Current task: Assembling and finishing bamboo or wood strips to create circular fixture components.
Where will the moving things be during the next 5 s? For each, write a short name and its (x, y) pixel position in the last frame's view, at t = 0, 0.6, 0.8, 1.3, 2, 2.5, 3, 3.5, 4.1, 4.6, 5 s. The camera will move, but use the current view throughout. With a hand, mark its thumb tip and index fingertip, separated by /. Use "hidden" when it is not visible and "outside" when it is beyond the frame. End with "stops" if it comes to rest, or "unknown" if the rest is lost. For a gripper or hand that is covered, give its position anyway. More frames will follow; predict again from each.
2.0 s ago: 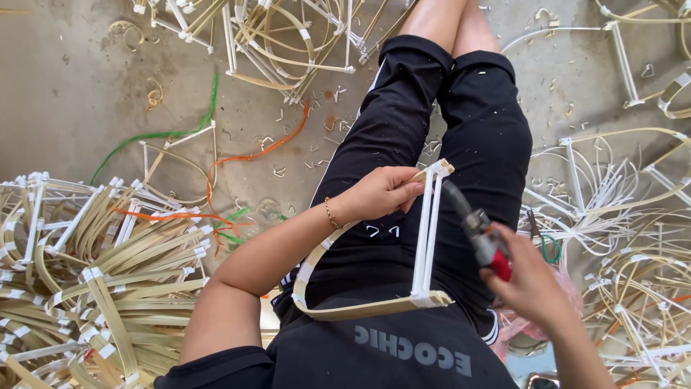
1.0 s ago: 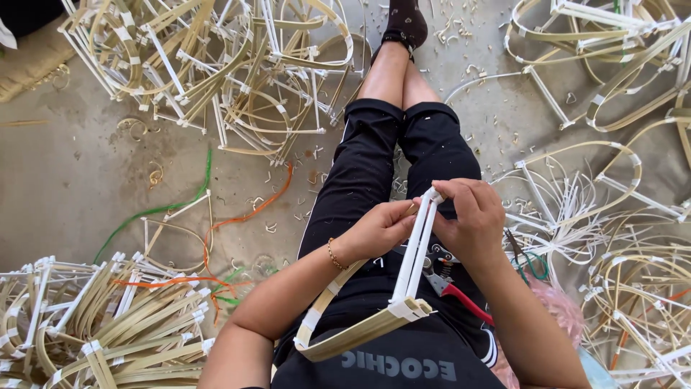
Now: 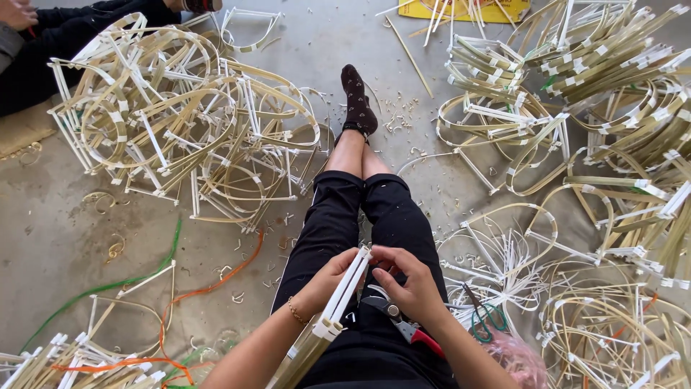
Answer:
D-shaped bamboo frame with white crossbars: (324, 319) (325, 315) (322, 313) (308, 318) (308, 330) (321, 358) (299, 263) (398, 237) (414, 265) (423, 289) (468, 320)
red-handled pruning shears: (404, 322) (404, 322) (404, 322) (406, 317) (426, 292) (405, 302) (390, 324) stops
left hand: (366, 269)/(375, 261) (364, 269)/(372, 269) (362, 267)/(370, 263) (353, 263)/(363, 254) (358, 266)/(369, 248) (362, 273)/(373, 268) (312, 207)/(325, 203) (332, 259)/(337, 222) (344, 306)/(355, 270) (348, 329)/(365, 287) (378, 308)/(392, 291)
right hand: (376, 273)/(377, 245) (373, 268)/(370, 257) (377, 278)/(375, 251) (420, 350)/(430, 289) (432, 353)/(409, 306) (413, 357)/(406, 300) (411, 354)/(405, 301) (418, 261)/(408, 250) (422, 272)/(416, 272) (417, 272)/(410, 265) (439, 254)/(432, 243)

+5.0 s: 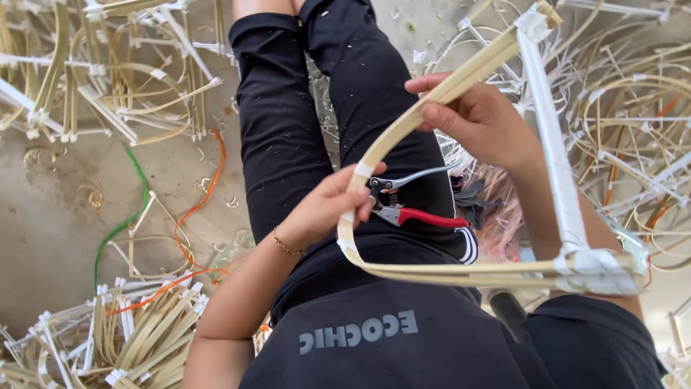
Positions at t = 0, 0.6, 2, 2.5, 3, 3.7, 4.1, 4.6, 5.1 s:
D-shaped bamboo frame with white crossbars: (480, 184) (301, 86) (360, 51) (336, 59) (339, 67) (351, 78) (373, 80) (353, 30) (332, 33)
dark gray cloth: (473, 198) (469, 193) (324, 26) (308, 110) (309, 109) (307, 126) (312, 118) (343, 117) (316, 100)
left hand: (367, 199)/(382, 171) (319, 164)/(328, 134) (320, 160)/(327, 131) (315, 154)/(321, 129) (314, 151)/(319, 134) (320, 164)/(324, 135) (313, 164)/(315, 130) (249, 164)/(238, 122) (319, 168)/(329, 138)
right hand: (432, 108)/(422, 94) (466, 211)/(472, 194) (337, 27)/(352, 19) (321, 82)/(334, 78) (332, 87)/(341, 78) (321, 115)/(338, 105) (334, 97)/(344, 97) (339, 95)/(336, 101) (334, 104)/(334, 100)

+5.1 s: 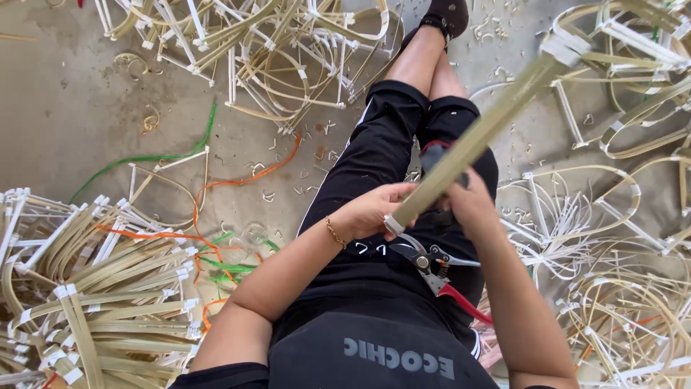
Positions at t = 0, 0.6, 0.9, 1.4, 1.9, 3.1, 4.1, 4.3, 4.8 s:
D-shaped bamboo frame with white crossbars: (486, 130) (494, 162) (478, 154) (482, 173) (476, 173) (451, 154) (390, 183) (382, 175) (335, 49)
dark gray cloth: (441, 164) (499, 116) (454, 139) (490, 133) (422, 175) (400, 180) (497, 191) (516, 263) (492, 300)
left hand: (411, 213)/(425, 195) (403, 210)/(420, 187) (403, 207)/(421, 187) (404, 211)/(421, 195) (407, 202)/(422, 189) (401, 196)/(410, 186) (408, 193)/(415, 178) (405, 185)/(415, 174) (322, 60)/(323, 58)
right hand: (443, 173)/(441, 170) (470, 143)/(475, 147) (454, 156)/(463, 153) (480, 139)/(471, 155) (443, 168)/(451, 172) (421, 183)/(424, 181) (500, 193)/(504, 194) (521, 264)/(535, 263) (510, 260)/(519, 241)

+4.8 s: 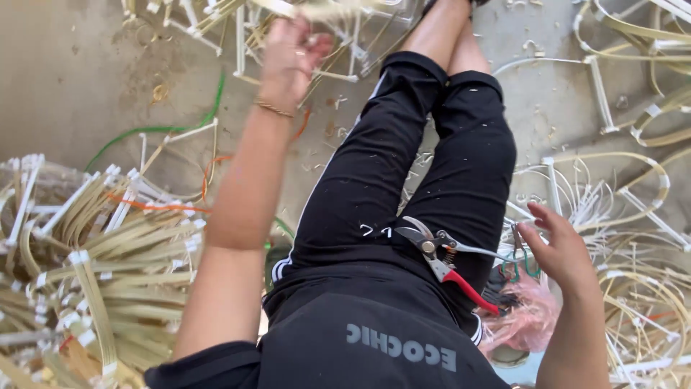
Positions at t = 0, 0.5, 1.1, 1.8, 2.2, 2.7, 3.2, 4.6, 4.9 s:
red-handled pruning shears: (442, 257) (442, 257) (442, 257) (442, 257) (442, 257) (442, 257) (435, 233) (463, 232) (458, 218)
D-shaped bamboo frame with white crossbars: (607, 192) (607, 192) (614, 146) (444, 184) (415, 185) (399, 182) (274, 184) (378, 271) (373, 256)
left hand: (306, 27)/(307, 25) (394, 122)/(392, 85) (391, 118)/(391, 89) (379, 134)/(379, 109) (361, 133)/(355, 104) (335, 132)/(349, 116) (317, 117)/(336, 102) (431, 201)/(446, 193) (428, 192)/(441, 187)
right hand: (521, 230)/(530, 208) (518, 177)/(529, 167) (598, 167)/(600, 163) (520, 169)/(531, 133) (471, 177)/(496, 140) (449, 190)/(484, 142) (445, 261)/(456, 209) (453, 268)/(460, 215) (451, 248)/(454, 215)

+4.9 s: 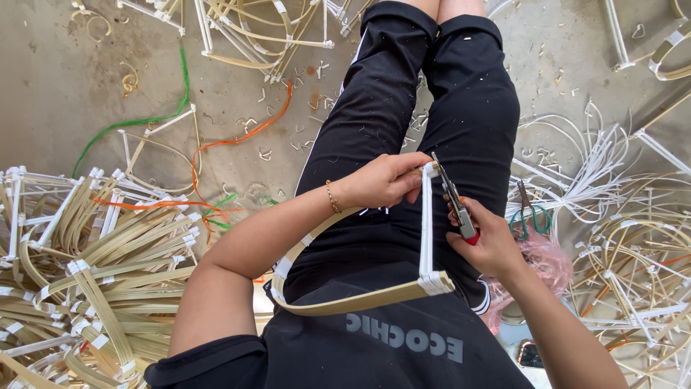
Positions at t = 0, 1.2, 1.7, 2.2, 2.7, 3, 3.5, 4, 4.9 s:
red-handled pruning shears: (457, 205) (436, 241) stops
D-shaped bamboo frame with white crossbars: (362, 249) (536, 156) (536, 103) hidden hidden hidden hidden hidden hidden
D-shaped bamboo frame with white crossbars: hidden hidden hidden hidden hidden hidden outside outside (483, 92)
left hand: (423, 178)/(438, 173) (410, 162)/(430, 124) (381, 145)/(391, 121) (359, 120)/(339, 73) (368, 116)/(346, 66) (375, 112)/(354, 62) (376, 113)/(355, 61) (376, 112)/(356, 62) (369, 123)/(372, 115)
right hand: (448, 237)/(453, 202) (524, 160)/(520, 141) (505, 167)/(514, 132) (480, 159)/(478, 142) (669, 152)/outside outside outside (527, 141)/(544, 141) (537, 194)/(600, 175)

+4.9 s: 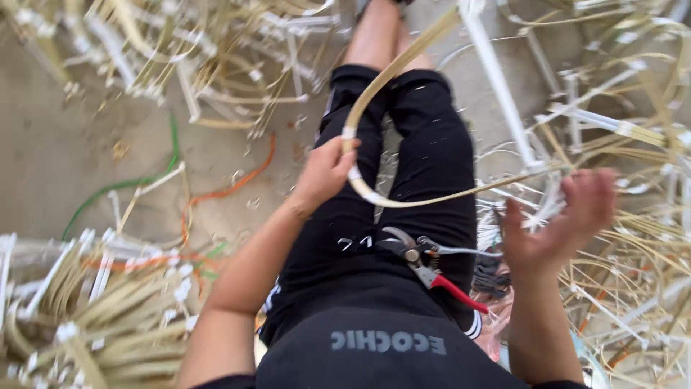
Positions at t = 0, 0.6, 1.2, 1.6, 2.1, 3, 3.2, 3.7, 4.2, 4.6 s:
dark gray cloth: (489, 276) hidden hidden hidden hidden (483, 264) (516, 258) (399, 187) (414, 139) (410, 122)
D-shaped bamboo frame with white crossbars: (448, 119) (473, 140) (454, 141) (442, 139) (447, 134) (407, 142) (407, 145) (468, 143) (459, 161) (441, 137)
left hand: (353, 151)/(355, 144) (364, 168)/(360, 143) (356, 168)/(352, 134) (369, 184)/(376, 158) (373, 188)/(382, 171) (392, 192)/(402, 186) (395, 198)/(405, 193) (391, 200)/(400, 175) (375, 205)/(385, 175) (374, 203)/(387, 181)
right hand: (500, 201)/(545, 179) (443, 208)/(463, 175) (439, 221)/(446, 204) (412, 235)/(422, 222) (411, 236)/(417, 221) (476, 275)/(490, 266) (520, 252)/(526, 240) (402, 191)/(405, 169) (412, 150)/(400, 141) (407, 139)/(400, 125)

